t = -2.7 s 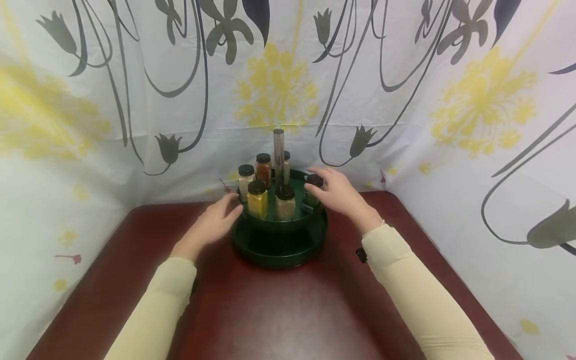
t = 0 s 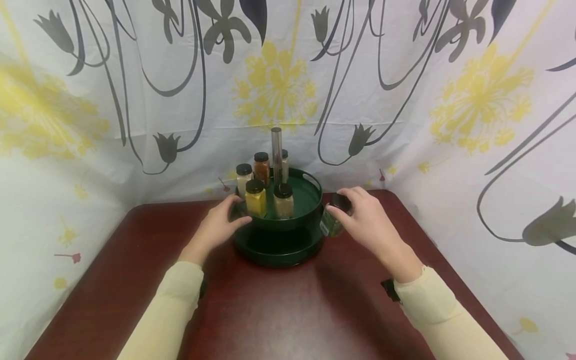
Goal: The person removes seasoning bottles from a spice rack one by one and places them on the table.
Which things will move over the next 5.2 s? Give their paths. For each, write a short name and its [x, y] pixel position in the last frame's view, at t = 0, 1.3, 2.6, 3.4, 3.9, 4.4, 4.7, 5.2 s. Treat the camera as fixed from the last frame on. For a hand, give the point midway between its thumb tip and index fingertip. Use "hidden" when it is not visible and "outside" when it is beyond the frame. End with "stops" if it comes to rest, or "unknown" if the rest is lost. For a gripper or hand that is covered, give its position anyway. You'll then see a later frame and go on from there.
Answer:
green herb jar with black lid: [335, 216] [341, 248] [342, 268] [339, 272] stops
right hand: [337, 202] [347, 237] [347, 256] [342, 247] [308, 204] [282, 190] stops

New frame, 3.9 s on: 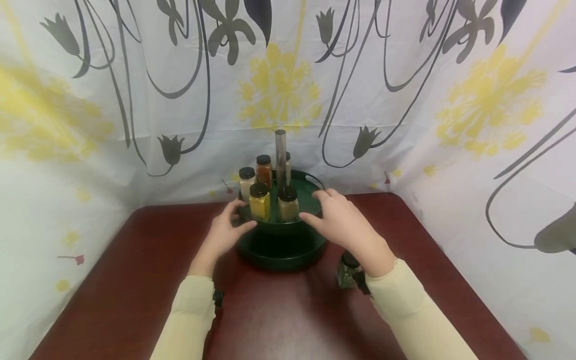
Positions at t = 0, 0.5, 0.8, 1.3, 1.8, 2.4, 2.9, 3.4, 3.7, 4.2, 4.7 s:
brown spice jar with black lid: [288, 204] [288, 204] [285, 204] [285, 204] [285, 204] [289, 199] [297, 211] [306, 221] [313, 232] [315, 250] [316, 263]
right hand: [312, 208] [286, 192] [286, 194] [287, 195] [288, 194] [292, 185] [299, 196] [307, 206] [316, 215] [318, 235] [318, 251]

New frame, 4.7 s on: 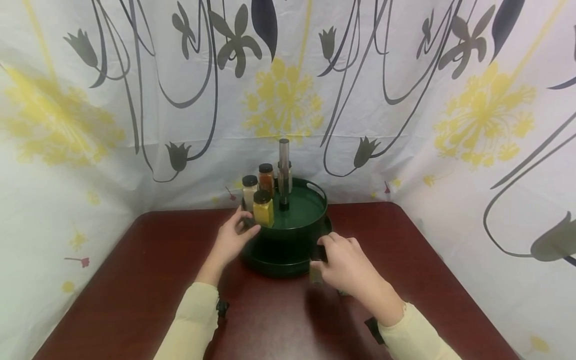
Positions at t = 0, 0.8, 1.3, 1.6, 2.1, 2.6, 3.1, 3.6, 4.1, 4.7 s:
brown spice jar with black lid: [318, 265] [318, 277] [319, 278] [315, 273] stops
yellow spice jar with black lid: [263, 209] [263, 209] [263, 209] [263, 209] [263, 209] [263, 209] [279, 212] [286, 214] [288, 213] [289, 235]
left hand: [261, 223] [261, 223] [260, 220] [253, 211] [252, 213] [259, 216] stops
right hand: [320, 255] [327, 270] [327, 271] [311, 253] [280, 216] [287, 201] [287, 206] [294, 204] [297, 203] [294, 225]

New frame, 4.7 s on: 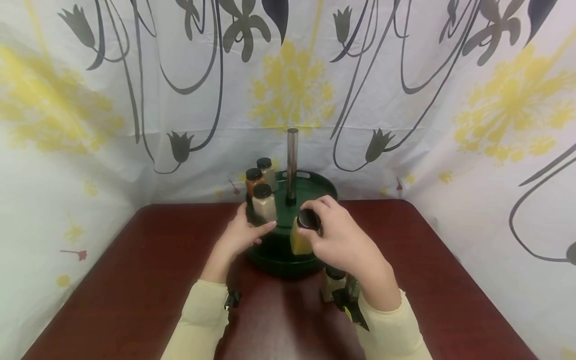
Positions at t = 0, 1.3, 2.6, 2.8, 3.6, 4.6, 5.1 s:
yellow spice jar with black lid: [303, 234] [306, 285] stops
white spice jar with black lid: [264, 203] [264, 203] [264, 203] [264, 203] [264, 203] [264, 203] [300, 209]
right hand: [304, 222] [314, 278] [301, 240] [304, 239] [325, 227] [312, 196] [298, 200]

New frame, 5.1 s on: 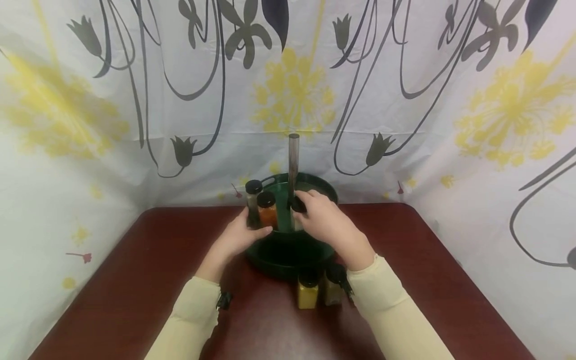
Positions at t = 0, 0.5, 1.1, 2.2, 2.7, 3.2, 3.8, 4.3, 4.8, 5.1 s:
white spice jar with black lid: [299, 214] [299, 211] [297, 207] [283, 257] [281, 278] [279, 289] [281, 294] stops
left hand: [267, 215] [267, 214] [268, 215] [269, 218] [269, 217] [267, 218] [266, 217] [271, 226] [288, 238] [291, 237]
right hand: [299, 204] [302, 196] [300, 191] [282, 244] [280, 263] [279, 278] [283, 285] [286, 249] [298, 210] [299, 207]

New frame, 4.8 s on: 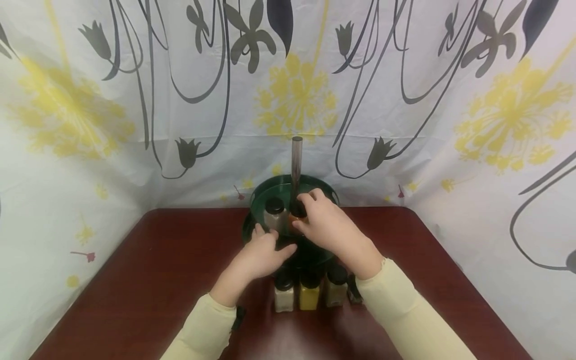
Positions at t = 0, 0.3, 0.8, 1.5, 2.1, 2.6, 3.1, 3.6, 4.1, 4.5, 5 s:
orange-red spice jar with black lid: [296, 216] [296, 216] [305, 218] [309, 216] [311, 209] [313, 214] [299, 227] [286, 241] [271, 245] [265, 255] [258, 272]
left hand: [291, 239] [294, 237] [268, 223] [266, 216] [266, 217] [266, 217] [266, 217] [266, 217] [260, 216] stops
right hand: [301, 211] [302, 208] [307, 209] [316, 206] [315, 196] [316, 199] [303, 212] [291, 224] [277, 230] [270, 237] [259, 258]

